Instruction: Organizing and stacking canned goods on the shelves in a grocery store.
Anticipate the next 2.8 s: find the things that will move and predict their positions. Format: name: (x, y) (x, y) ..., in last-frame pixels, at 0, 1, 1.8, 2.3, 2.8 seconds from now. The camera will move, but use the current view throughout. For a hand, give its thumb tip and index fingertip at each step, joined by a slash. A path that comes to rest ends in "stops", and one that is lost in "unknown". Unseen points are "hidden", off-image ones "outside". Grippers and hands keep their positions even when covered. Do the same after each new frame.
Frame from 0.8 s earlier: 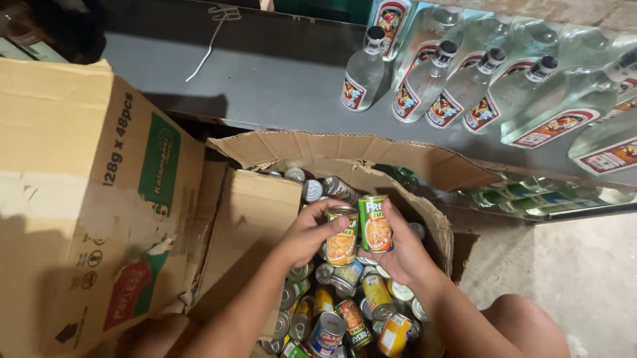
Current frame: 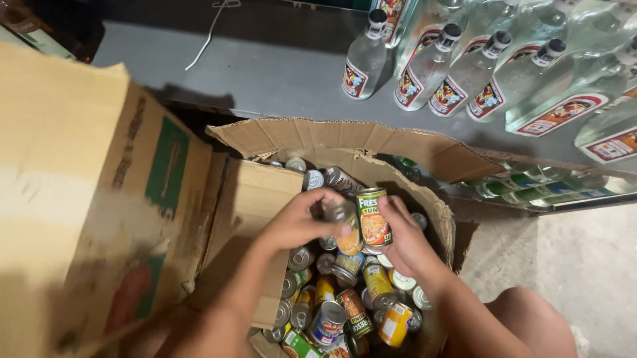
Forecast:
green Fresca tuna can: (374, 218) (387, 213) (378, 208) (379, 209) (371, 199)
Fresca tuna can with yellow-orange picture: (344, 229) hidden hidden (353, 226) (342, 207)
left hand: (344, 226)/(345, 207) (317, 280)/(330, 243) (314, 209)/(319, 179) (347, 208)/(348, 183) (337, 182)/(340, 186)
right hand: (385, 200)/(369, 202) (400, 195)/(375, 204) (390, 204)/(366, 205) (389, 200)/(370, 192) (384, 190)/(366, 186)

